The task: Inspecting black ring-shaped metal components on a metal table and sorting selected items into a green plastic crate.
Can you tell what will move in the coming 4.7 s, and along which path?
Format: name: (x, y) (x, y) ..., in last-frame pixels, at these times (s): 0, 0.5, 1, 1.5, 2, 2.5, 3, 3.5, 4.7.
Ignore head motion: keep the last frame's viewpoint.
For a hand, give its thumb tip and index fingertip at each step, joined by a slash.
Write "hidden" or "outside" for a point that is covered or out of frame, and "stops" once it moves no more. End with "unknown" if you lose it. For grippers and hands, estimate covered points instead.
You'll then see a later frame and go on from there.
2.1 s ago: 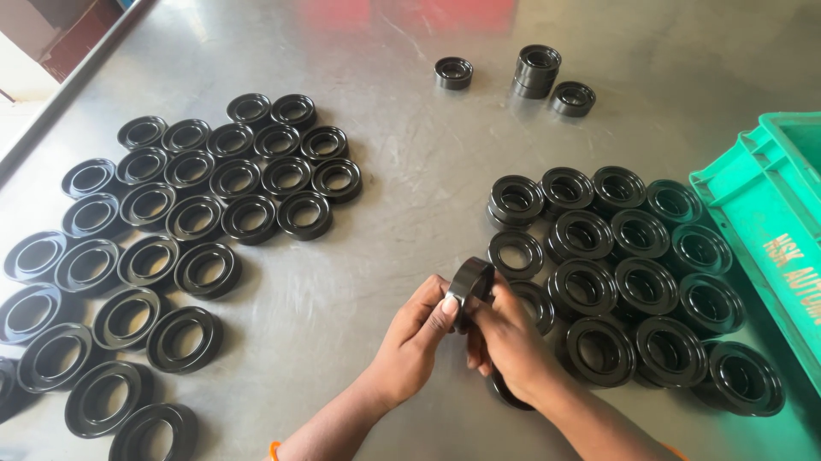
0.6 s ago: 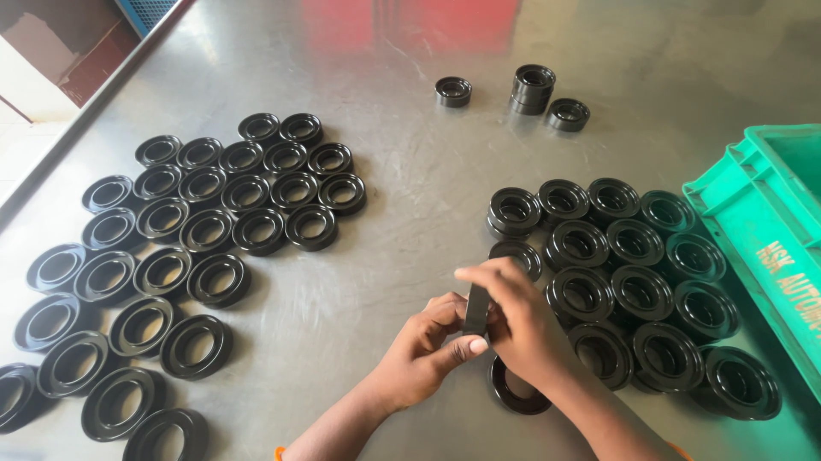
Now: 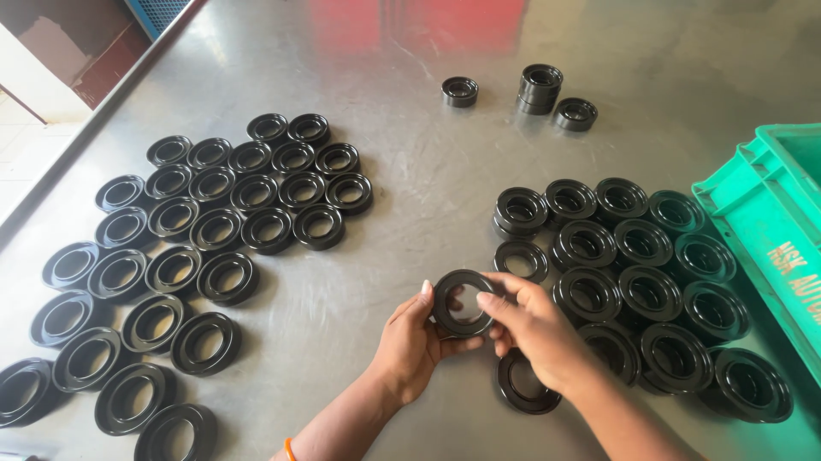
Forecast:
black metal ring: (463, 303) (441, 314) (502, 263) (518, 255) (526, 256) stops
black metal ring: (318, 225) (318, 225) (318, 225) (397, 245) (489, 300) (487, 299) (490, 301) (453, 299) (527, 303)
left hand: (426, 282)/(465, 297) (389, 274)/(460, 279) (360, 261)/(342, 220) (398, 264)/(392, 254) (488, 334)/(487, 323) (491, 343)/(488, 327) (492, 343)/(490, 327) (414, 277)/(455, 285) (366, 218)/(353, 206)
right hand: (483, 301)/(470, 286) (442, 342)/(445, 286) (484, 287)/(498, 292) (497, 271)/(508, 239) (505, 298)/(482, 259) (488, 296)/(476, 265) (481, 310)/(477, 273) (458, 314)/(461, 281) (486, 330)/(501, 314)

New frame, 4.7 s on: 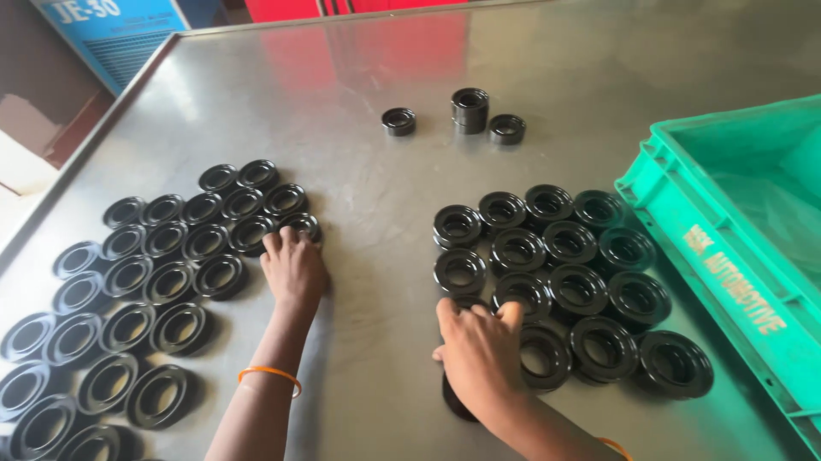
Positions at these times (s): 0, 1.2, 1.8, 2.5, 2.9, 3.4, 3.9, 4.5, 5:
black metal ring: (464, 311) hidden hidden hidden hidden (475, 325) stops
black metal ring: (300, 229) (431, 310) (429, 313) (406, 302) (388, 330) (478, 393) (477, 390) (542, 387) outside
stack of black metal rings: (540, 355) (540, 355) (540, 355) (540, 355) (540, 355) (540, 355) (538, 369) (611, 402) outside
left hand: (319, 248)/(306, 238) (451, 351)/(446, 330) (449, 356)/(447, 336) (374, 290)/(415, 290) (358, 290)/(433, 296) (499, 430)/(485, 350) (503, 433)/(462, 331) (423, 368)/(407, 316) (746, 295)/(735, 238)
right hand: (435, 342)/(446, 325) (448, 313)/(428, 285) (446, 322)/(429, 292) (431, 305)/(427, 280) (408, 337)/(411, 296) (539, 390)/(542, 368) (504, 431)/(480, 408) (551, 431)/(538, 419) outside

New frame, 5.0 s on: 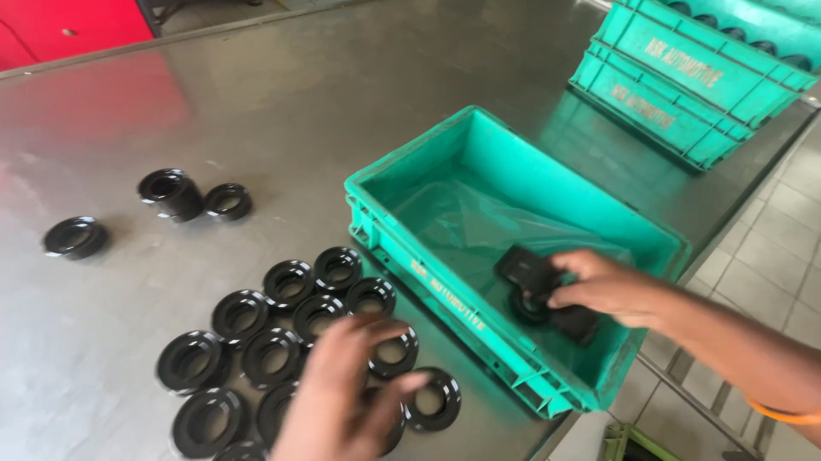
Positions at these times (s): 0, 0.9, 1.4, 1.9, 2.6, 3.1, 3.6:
black metal ring: (523, 268) (544, 291) hidden hidden hidden hidden hidden
stack of black metal rings: (572, 318) (571, 331) (569, 347) hidden hidden hidden hidden
bunch of black metal rings: (408, 410) (408, 410) (408, 410) (408, 410) (403, 400) (387, 399) (599, 386)
left hand: (418, 382)/(394, 331) (569, 347)/(526, 311) (562, 358)/(521, 313) (570, 347)/(550, 317) (569, 353)/(551, 333) (590, 359)/(551, 331) (573, 366)/(548, 342)
right hand: (551, 305)/(533, 283) (541, 318)/(523, 291) (560, 329)/(533, 309) (577, 333)/(565, 322) outside/(367, 426) (410, 448)/(399, 421) (705, 330)/(673, 297)

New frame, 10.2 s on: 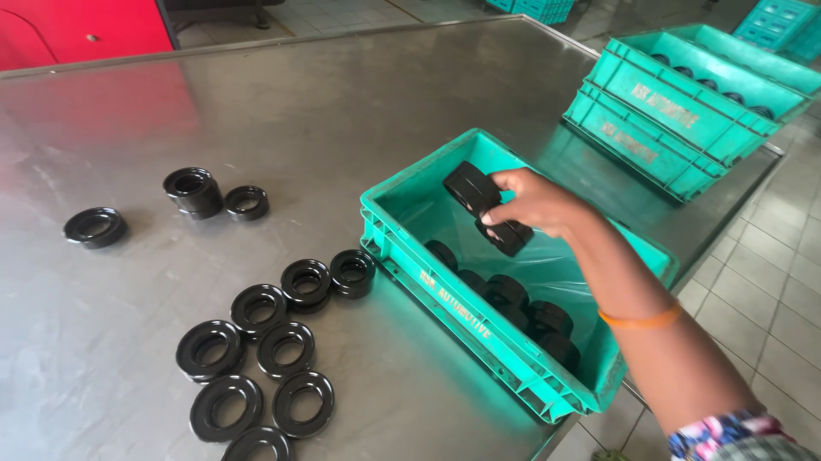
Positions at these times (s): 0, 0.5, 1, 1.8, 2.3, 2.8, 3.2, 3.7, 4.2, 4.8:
black metal ring: (258, 449) (258, 449) (258, 449) outside outside (516, 254) (537, 290) hidden hidden hidden
bunch of black metal rings: (488, 207) (462, 244) (464, 268) stops
bunch of black metal rings: (328, 278) (328, 278) (328, 278) (328, 278) (328, 278) (328, 278) (328, 278) (328, 278) (315, 277) (406, 260)
stack of black metal rings: (303, 403) (303, 403) (303, 403) (295, 411) (319, 427) (571, 288) (584, 313) hidden hidden hidden
right hand: (487, 225)/(476, 205) (465, 237)/(453, 231) (461, 265)/(459, 240) outside outside (545, 307)/(530, 278) (559, 283)/(553, 283) (516, 279)/(515, 256) (325, 303)/(296, 293) (407, 276)/(398, 249)

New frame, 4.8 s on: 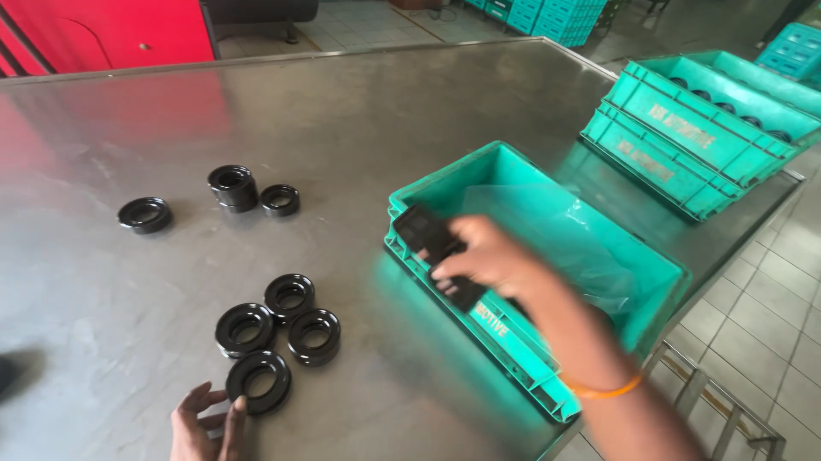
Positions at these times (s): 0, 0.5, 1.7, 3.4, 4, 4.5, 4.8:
bunch of black metal rings: (439, 256) (504, 251) (503, 263) stops
stack of black metal rings: (313, 336) (313, 336) (319, 348) (592, 310) (589, 302) (578, 303) (582, 307)
left hand: (242, 404)/(203, 392) (237, 406)/(206, 400) (233, 401)/(221, 383) (234, 417)/(214, 404) (252, 402)/(232, 389) (259, 405)/(236, 386) (264, 403)/(243, 382)
right hand: (439, 271)/(431, 247) (501, 244)/(501, 242) (306, 388)/(279, 390) (591, 308)/(584, 283) (557, 280)/(555, 272) (542, 273)/(556, 283) (546, 274)/(559, 282)

